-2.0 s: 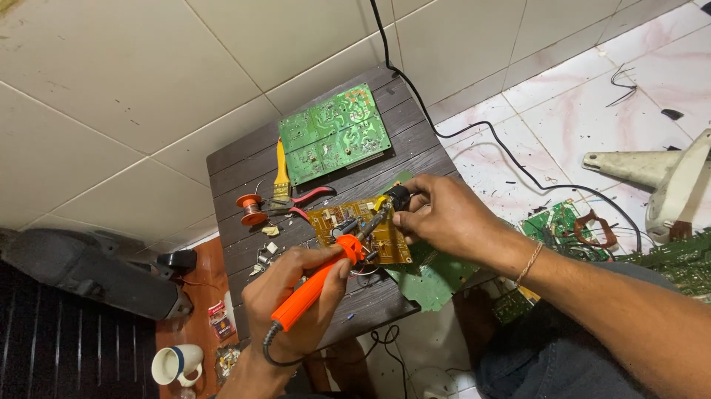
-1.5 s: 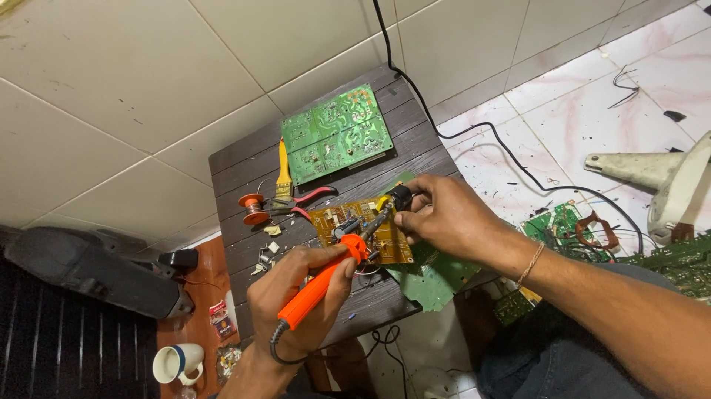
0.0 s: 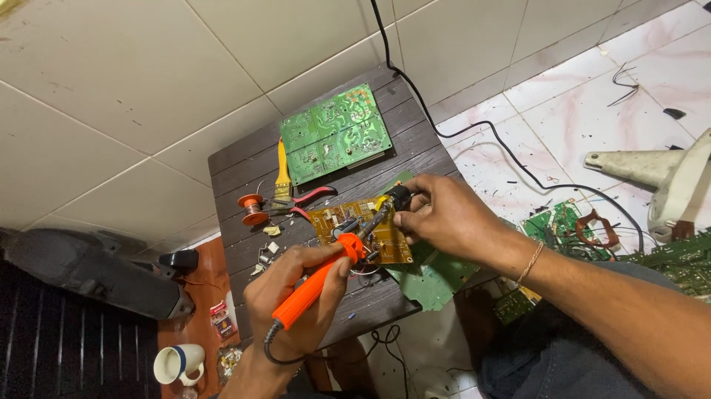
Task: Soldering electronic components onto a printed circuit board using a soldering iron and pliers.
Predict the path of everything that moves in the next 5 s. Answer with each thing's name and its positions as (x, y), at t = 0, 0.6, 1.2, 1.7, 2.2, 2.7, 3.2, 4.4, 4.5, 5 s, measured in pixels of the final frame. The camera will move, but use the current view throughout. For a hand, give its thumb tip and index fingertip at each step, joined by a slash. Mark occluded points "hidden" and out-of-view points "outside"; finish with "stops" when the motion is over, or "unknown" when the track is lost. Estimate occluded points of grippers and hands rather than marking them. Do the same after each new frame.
orange soldering iron: (322, 277) (325, 270) (321, 269) (325, 268) (325, 268) (327, 270) (325, 269) (311, 271) (302, 270) (224, 276)
left hand: (345, 261)/(337, 254) (344, 257)/(338, 249) (341, 255)/(336, 245) (345, 256)/(339, 246) (343, 256)/(337, 247) (350, 257)/(340, 248) (349, 256)/(340, 248) (333, 257)/(326, 246) (324, 257)/(315, 245) (243, 258)/(237, 242)

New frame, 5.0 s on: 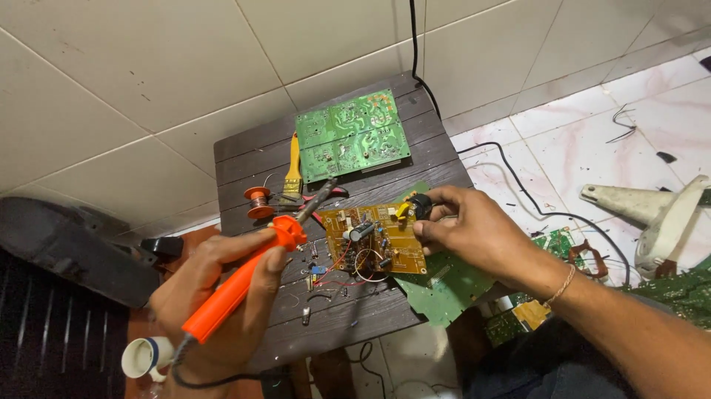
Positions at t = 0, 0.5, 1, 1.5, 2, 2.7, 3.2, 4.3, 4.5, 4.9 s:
orange soldering iron: (253, 270) (222, 272) (209, 274) (208, 275) (211, 272) (216, 274) (221, 278) (220, 273) (219, 269) (211, 271)
left hand: (277, 253)/(269, 236) (245, 251)/(235, 240) (230, 249)/(223, 236) (233, 252)/(222, 242) (241, 254)/(227, 241) (243, 252)/(228, 245) (252, 259)/(231, 249) (250, 255)/(233, 251) (243, 252)/(232, 251) (237, 253)/(226, 251)
right hand: (416, 229)/(421, 202) (414, 228)/(416, 204) (413, 229)/(417, 203) (413, 229)/(420, 200) (413, 229)/(416, 200) (414, 223)/(420, 198) (422, 209)/(416, 198) (418, 230)/(419, 185) (419, 227)/(426, 195) (413, 237)/(418, 241)

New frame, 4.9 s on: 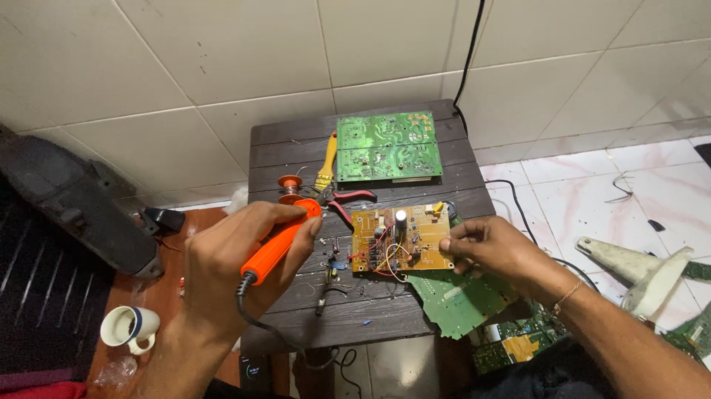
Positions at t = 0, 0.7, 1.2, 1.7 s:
orange soldering iron: (286, 234) (274, 236) (272, 239) (279, 244)
yellow-brown circuit board with components: (401, 238) (389, 229) (379, 245) (391, 266)
left hand: (313, 221)/(301, 218) (301, 222)/(287, 220) (296, 225)/(285, 224) (304, 232)/(288, 233)
right hand: (442, 247)/(445, 252) (433, 236)/(432, 222) (429, 250)/(423, 228) (432, 246)/(421, 225)

